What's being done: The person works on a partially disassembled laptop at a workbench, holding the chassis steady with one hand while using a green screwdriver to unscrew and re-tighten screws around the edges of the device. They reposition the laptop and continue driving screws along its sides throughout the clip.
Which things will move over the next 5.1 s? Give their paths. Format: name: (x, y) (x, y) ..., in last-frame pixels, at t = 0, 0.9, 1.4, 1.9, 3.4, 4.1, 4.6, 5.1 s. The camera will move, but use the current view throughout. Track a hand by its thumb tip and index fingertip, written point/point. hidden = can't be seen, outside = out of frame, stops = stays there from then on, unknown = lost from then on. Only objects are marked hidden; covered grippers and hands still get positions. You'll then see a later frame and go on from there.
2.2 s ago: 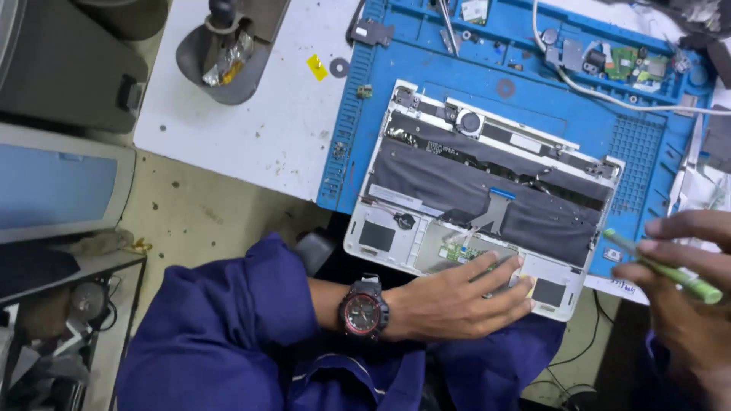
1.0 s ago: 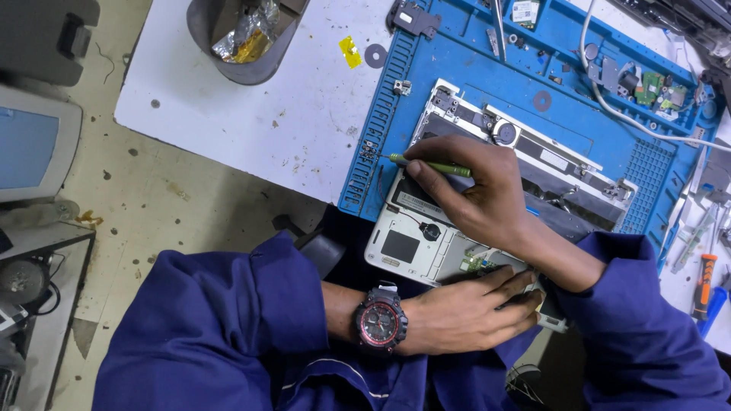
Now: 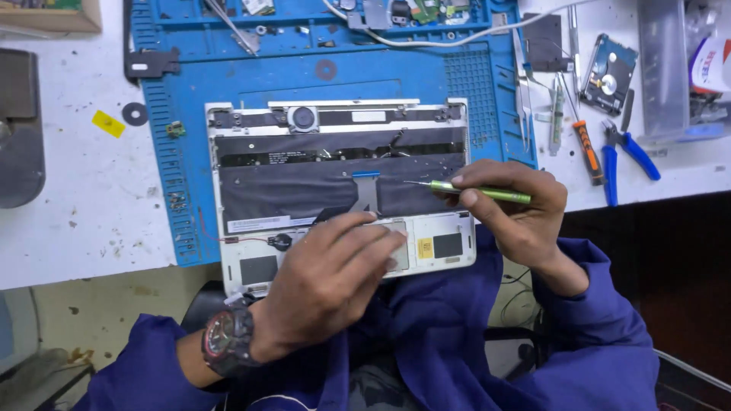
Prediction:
green precision screwdriver: (474, 191) (492, 192) (491, 196) (487, 198) (563, 157) (552, 145) stops
left hand: (393, 259)/(402, 239) (449, 190)/(434, 179) (438, 187)/(434, 183) (440, 190)/(433, 186) (463, 198)/(474, 152) (450, 161)/(472, 143) (460, 144)/(481, 123) (455, 147)/(480, 125)
right hand: (466, 193)/(462, 180) (481, 202)/(479, 190) (483, 206)/(480, 190) (478, 208)/(476, 192) (537, 152)/(555, 146) (536, 144)/(533, 139) stops

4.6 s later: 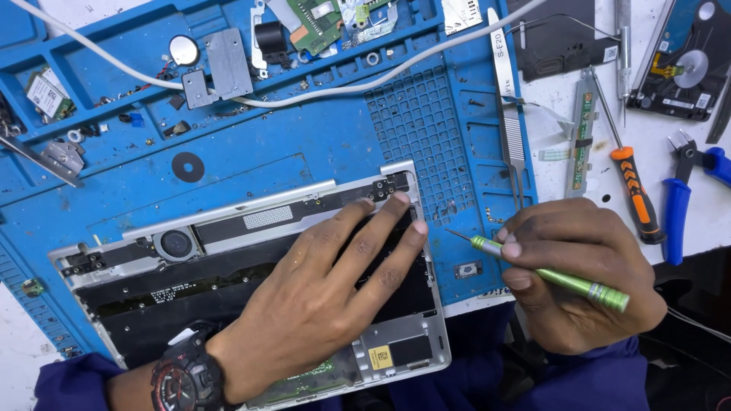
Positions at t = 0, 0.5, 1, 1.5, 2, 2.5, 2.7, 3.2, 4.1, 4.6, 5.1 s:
green precision screwdriver: (544, 272) (539, 269) (535, 269) (537, 268) (522, 254) (478, 241) (470, 241) (465, 238) (432, 258) (418, 251) (415, 252)
left hand: (387, 264)/(420, 227) (384, 260)/(422, 224) (385, 264)/(413, 218) (387, 259)/(418, 224) (390, 268)/(409, 233) (384, 277)/(409, 232) (380, 273)/(405, 231) (377, 271)/(404, 231) (379, 278)/(404, 239) stops
right hand: (514, 268)/(515, 248) (509, 266)/(514, 248) (508, 266)/(510, 247) (509, 265)/(510, 245) (497, 247)/(545, 220) (461, 237)/(504, 196) (456, 235)/(494, 196) (451, 234)/(485, 190) (436, 250)/(423, 233) (398, 253)/(418, 237) (402, 257)/(399, 232)

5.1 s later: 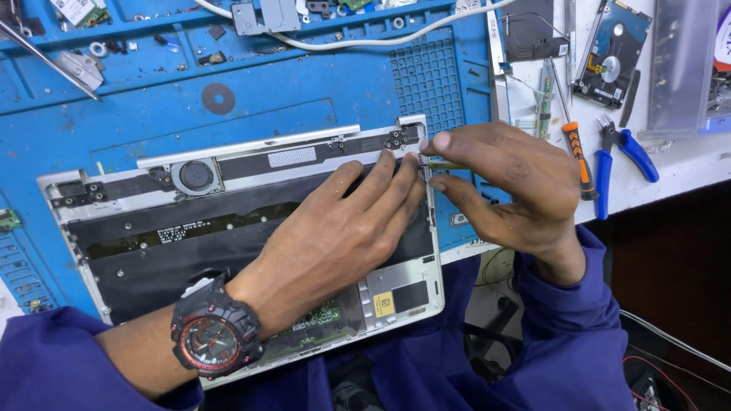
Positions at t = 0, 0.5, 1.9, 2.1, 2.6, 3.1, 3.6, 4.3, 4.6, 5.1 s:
green precision screwdriver: (450, 166) (454, 167) (502, 171) (492, 256) outside outside outside (416, 294) (429, 321) (407, 281)
left hand: (398, 210)/(422, 174) (395, 208)/(420, 174) (297, 385)/(263, 330) (292, 369)/(286, 322) (272, 347)/(278, 320) (261, 346)/(270, 323) (265, 353)/(270, 320) outside/(257, 401) (318, 372)/(299, 338) (326, 315)/(308, 297)
right hand: (432, 177)/(442, 143) (437, 166)/(444, 153) (487, 167)/(502, 171) (473, 261)/(476, 240) outside outside outside (407, 306)/(406, 272) (429, 340)/(417, 296) (410, 292)/(393, 268)

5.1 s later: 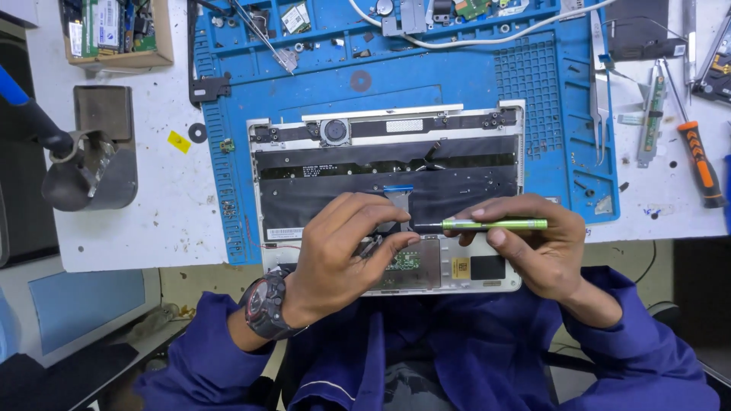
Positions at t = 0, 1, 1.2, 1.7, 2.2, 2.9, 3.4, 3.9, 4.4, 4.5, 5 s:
green precision screwdriver: (489, 225) (485, 229) (484, 230) (480, 235) (480, 236) (514, 246) (570, 236) (531, 243) (510, 238) (508, 239) (496, 248)
left hand: (418, 238)/(406, 219) (412, 232)/(408, 227) (413, 232)/(408, 229) (411, 234)/(408, 233) (416, 241)/(409, 231) (406, 263)/(417, 240) (406, 260)/(416, 238) (450, 264)/(459, 228) (444, 261)/(456, 224) stops
right hand: (491, 233)/(478, 214) (486, 238)/(474, 217) (486, 238)/(473, 218) (478, 243)/(473, 223) (480, 248)/(478, 222) (513, 255)/(540, 227) (564, 243)/(609, 213) (530, 253)/(563, 230) (514, 248)/(536, 225) (512, 249)/(533, 225) (486, 253)/(505, 234)

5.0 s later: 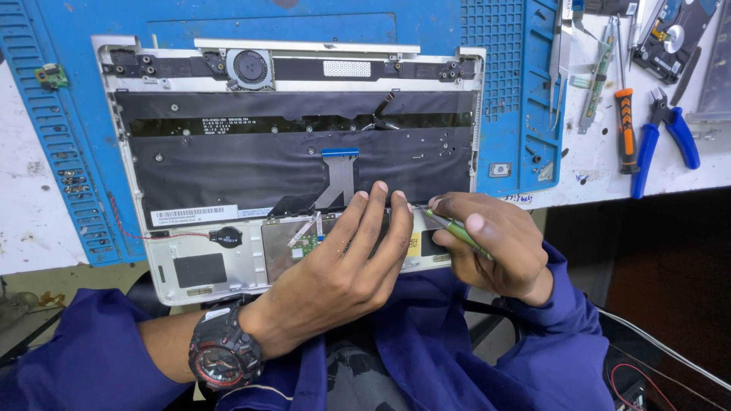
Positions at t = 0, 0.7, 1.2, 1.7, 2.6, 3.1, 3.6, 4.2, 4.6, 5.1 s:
green precision screwdriver: (459, 233) (440, 221) (429, 221) (428, 210) (449, 214) (461, 217) (506, 255) (488, 244) (475, 205) (475, 217)
left hand: (398, 254)/(406, 201) (397, 253)/(406, 202) (396, 253)/(406, 202) (395, 253)/(407, 202) (396, 252)/(405, 202) (388, 259)/(408, 218) (352, 297)/(375, 262) (387, 258)/(398, 200) (397, 215)/(402, 179) (393, 220)/(398, 179)
right hand: (443, 235)/(477, 220) (430, 231)/(452, 227) (461, 228)/(437, 227) (434, 222)/(440, 215) (450, 205)/(438, 212) (431, 218)/(462, 196) (463, 256)/(509, 243) (483, 257)/(508, 232) (460, 231)/(516, 204) (458, 240)/(506, 210)

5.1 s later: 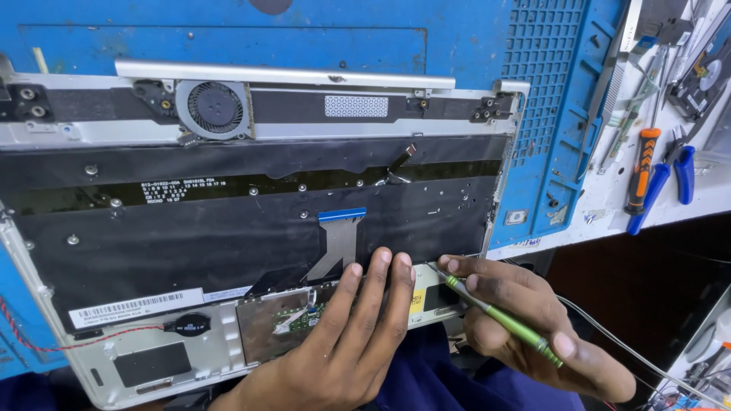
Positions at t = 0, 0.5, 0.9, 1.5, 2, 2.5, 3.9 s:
green precision screwdriver: (498, 315) (469, 320) (479, 340) (494, 319) (494, 319) (514, 319) (615, 287)
left hand: (405, 318)/(410, 261) (397, 326)/(407, 268) (397, 331)/(409, 264) (400, 332)/(412, 261) (400, 332)/(412, 261) (401, 333)/(413, 260) (406, 336)/(420, 269)
right hand: (474, 330)/(542, 326) (458, 355)/(509, 361) (464, 331)/(462, 314) (497, 341)/(517, 360) (497, 337)/(518, 355) (532, 331)/(574, 352) (608, 286)/(668, 295)

